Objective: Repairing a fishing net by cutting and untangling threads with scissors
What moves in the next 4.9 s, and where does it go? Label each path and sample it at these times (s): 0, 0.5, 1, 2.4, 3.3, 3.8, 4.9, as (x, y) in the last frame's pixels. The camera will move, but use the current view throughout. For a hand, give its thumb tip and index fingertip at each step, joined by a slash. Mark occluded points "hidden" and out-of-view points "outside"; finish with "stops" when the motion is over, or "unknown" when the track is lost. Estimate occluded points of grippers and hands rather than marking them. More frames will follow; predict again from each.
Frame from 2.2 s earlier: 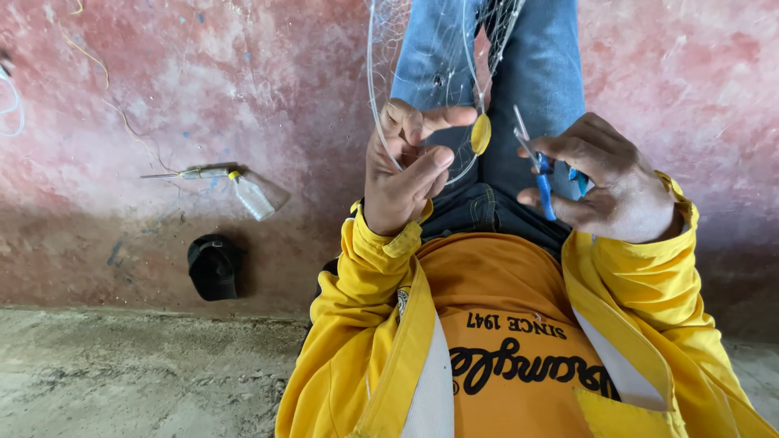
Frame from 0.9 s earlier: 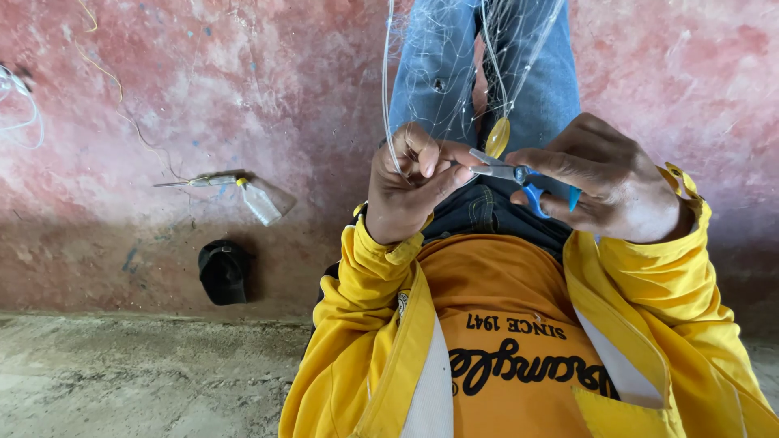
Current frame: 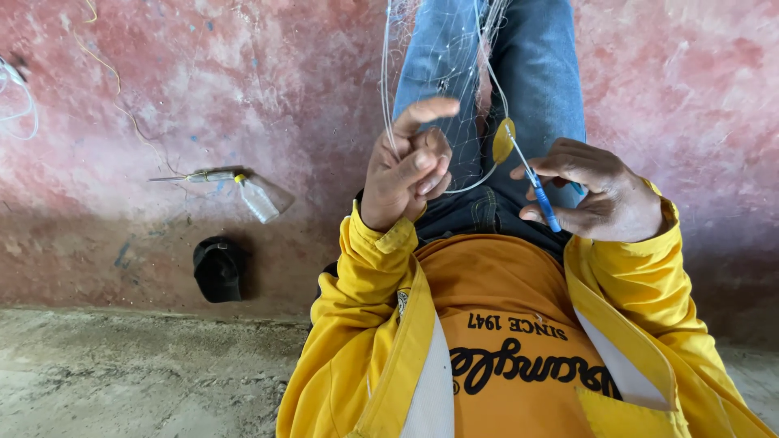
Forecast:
blue-handled scissors: (533, 180) (525, 186) (527, 188) (512, 173) (514, 171) (522, 178) (528, 219)
clear fishing net with yellow floats: (448, 88) (381, 84) (344, 88) (431, 73) (437, 71) (473, 63) (576, 54)
teal netting needle: (568, 188) (562, 190) (556, 191) (557, 191) (564, 194) (564, 178) (575, 222)
left hand: (433, 155)/(450, 102) (384, 166)/(384, 157) (342, 155)/(341, 149) (455, 174)/(441, 168) (457, 170)/(446, 166) (447, 154)/(447, 142) (555, 110)/(580, 97)
right hand: (528, 220)/(524, 176) (522, 224)/(515, 183) (522, 224)/(514, 186) (533, 196)/(514, 159) (535, 192)/(516, 158) (517, 230)/(515, 120) (531, 256)/(528, 208)

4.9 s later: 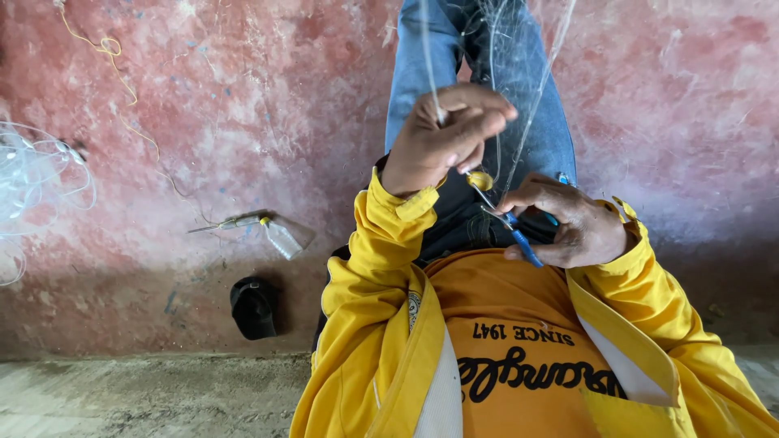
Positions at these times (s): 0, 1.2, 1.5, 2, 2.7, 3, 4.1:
blue-handled scissors: (506, 221) (487, 198) (488, 191) (522, 221) (490, 209) (485, 208) (482, 203)
clear fishing net with yellow floats: (489, 73) (399, 91) (390, 91) (394, 82) (403, 78) (392, 81) (402, 80)
teal netting needle: (551, 219) (528, 202) (528, 199) (562, 218) (531, 208) (525, 209) (523, 207)
left hand: (485, 123)/(500, 109) (381, 154)/(392, 143) (376, 150)/(385, 140) (387, 153)/(397, 145) (408, 158)/(420, 150) (408, 158)/(420, 153) (416, 158)/(425, 150)
right hand: (516, 257)/(503, 211) (483, 227)/(479, 182) (486, 225)/(476, 171) (532, 266)/(506, 223) (496, 248)/(475, 212) (486, 245)/(467, 207) (480, 237)/(467, 201)

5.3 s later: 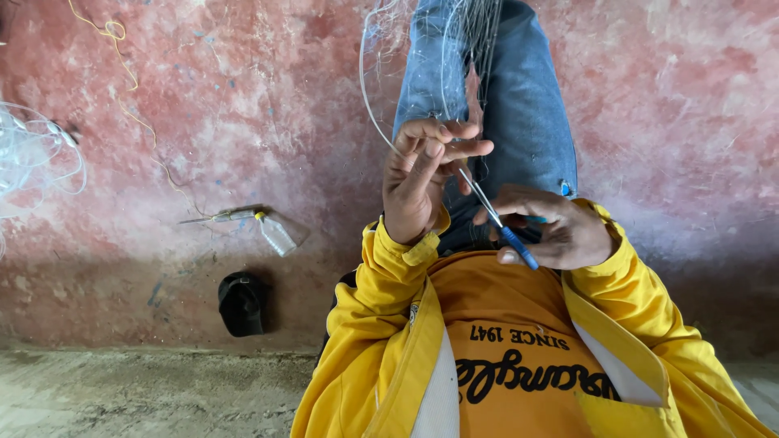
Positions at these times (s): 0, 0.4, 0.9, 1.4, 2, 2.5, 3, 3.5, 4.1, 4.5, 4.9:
blue-handled scissors: (498, 220) (533, 205) (516, 195) (516, 190) (515, 187) (516, 187) (537, 194) (522, 189) (521, 185) stops
clear fishing net with yellow floats: (426, 71) (431, 70) (452, 67) (455, 67) stops
teal netting needle: (536, 219) (570, 206) (559, 202) (565, 198) (565, 197) (568, 197) (578, 200) (567, 196) stops
left hand: (434, 143)/(443, 136) (431, 154)/(443, 149) (441, 165)/(451, 163) (451, 166)/(458, 164) (449, 166)/(460, 164) (451, 164)/(461, 165) (441, 160)/(453, 158) (447, 161)/(457, 159) stops
right hand: (501, 258)/(478, 219) (533, 243)/(515, 203) (517, 234)/(503, 190) (511, 233)/(498, 184) (508, 230)/(499, 185) (511, 229)/(500, 189) (542, 238)/(527, 192) (527, 228)/(512, 189) (520, 226)/(505, 188) (516, 222)/(500, 184) (515, 221)/(502, 179)

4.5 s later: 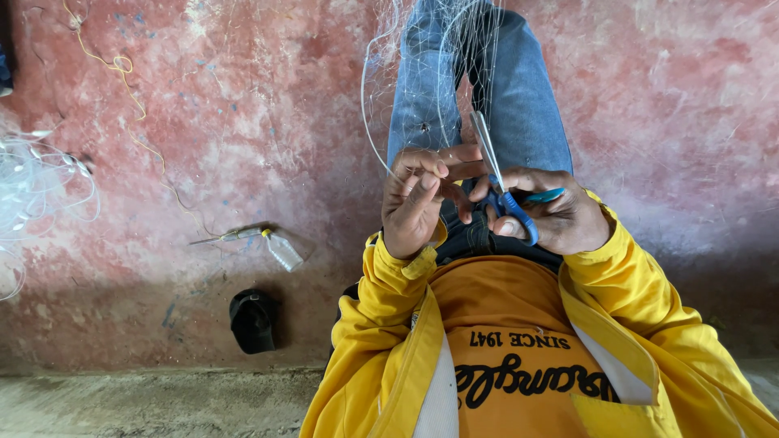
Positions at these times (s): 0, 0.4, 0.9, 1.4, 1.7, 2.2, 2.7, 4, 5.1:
blue-handled scissors: (500, 189) (502, 187) (503, 185) (544, 185) (590, 108) (642, 122) (689, 143) (608, 154) (549, 187)
clear fishing net with yellow floats: (430, 80) (430, 81) (431, 83) (433, 80) (455, 77) (498, 56) (566, 26) (503, 40) (481, 42)
teal netting needle: (545, 196) (546, 195) (549, 193) (587, 188) (608, 138) (667, 148) (711, 171) (632, 175) (603, 194)
left hand: (429, 174)/(439, 174) (429, 174)/(439, 174) (431, 174)/(441, 171) (429, 174)/(439, 171) (447, 178)/(456, 170) (467, 135)/(469, 125) (547, 87)/(549, 82) (467, 121)/(475, 129) (464, 154)/(470, 149)
right hand: (496, 228)/(478, 192) (495, 226)/(480, 186) (498, 223)/(481, 184) (544, 236)/(527, 189) (525, 179)/(550, 105) (564, 166)/(601, 132) (609, 180)/(655, 156) (548, 184)/(576, 161) (526, 236)/(528, 192)

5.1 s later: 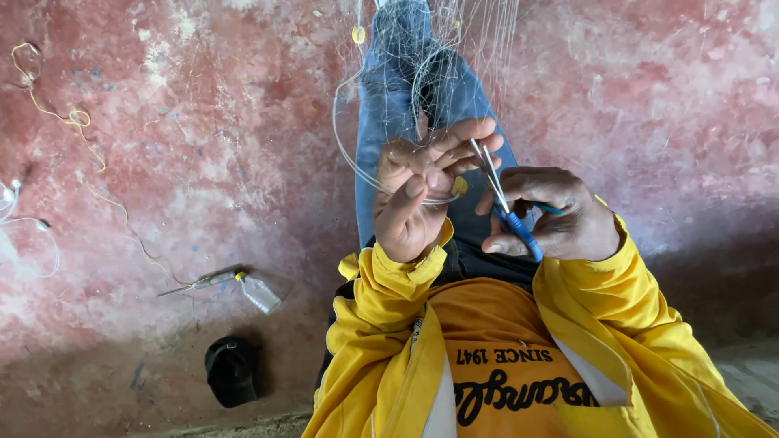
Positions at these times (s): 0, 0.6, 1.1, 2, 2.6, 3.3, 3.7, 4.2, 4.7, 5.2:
blue-handled scissors: (504, 207) (507, 198) (503, 225) (532, 209) (530, 204) (528, 199) (529, 197) (530, 202) (542, 201) (537, 199)
clear fishing net with yellow floats: (428, 85) (425, 84) (414, 86) (398, 111) (391, 112) (381, 116) (379, 116) (380, 116) (382, 110) (391, 106)
teal netting needle: (550, 209) (552, 202) (547, 220) (591, 192) (589, 184) (586, 178) (588, 176) (593, 185) (603, 189) (601, 185)
left hand: (424, 183)/(430, 179) (423, 179)/(430, 180) (411, 171)/(420, 168) (416, 224)/(414, 217) (416, 223)/(408, 211) (413, 224)/(408, 220) (416, 222)/(408, 220) (416, 223)/(412, 222) (417, 216)/(416, 215) (425, 227)/(424, 224)
right hand: (489, 253)/(486, 213) (488, 244)/(493, 209) (498, 277)/(487, 232) (549, 270)/(515, 212) (547, 266)/(510, 212) (545, 260)/(511, 214) (547, 260)/(513, 210) (547, 265)/(513, 216) (560, 267)/(527, 219) (549, 267)/(519, 218)

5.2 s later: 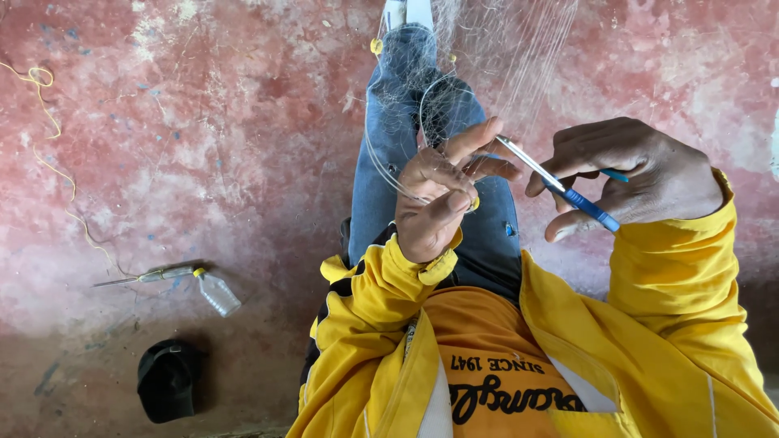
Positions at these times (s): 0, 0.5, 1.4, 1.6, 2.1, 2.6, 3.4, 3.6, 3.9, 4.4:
teal netting needle: (615, 175) (614, 178) (613, 178) (613, 176) (611, 174) (613, 176) (618, 184) (616, 180) (613, 179) (600, 180)
left hand: (466, 197)/(466, 194) (468, 194)/(467, 191) (470, 195)/(466, 193) (471, 195)/(471, 198) (471, 197)/(471, 193) (471, 195)/(468, 192) (481, 205)/(478, 205) (486, 204)/(483, 202) (481, 199)/(483, 195) (483, 197)/(485, 194)
right hand: (562, 249)/(544, 201) (561, 250)/(544, 202) (559, 249)/(541, 200) (560, 249)/(541, 200) (557, 247)/(540, 198) (559, 244)/(540, 196) (565, 254)/(549, 207) (563, 253)/(546, 203) (555, 252)/(541, 201) (543, 252)/(531, 199)

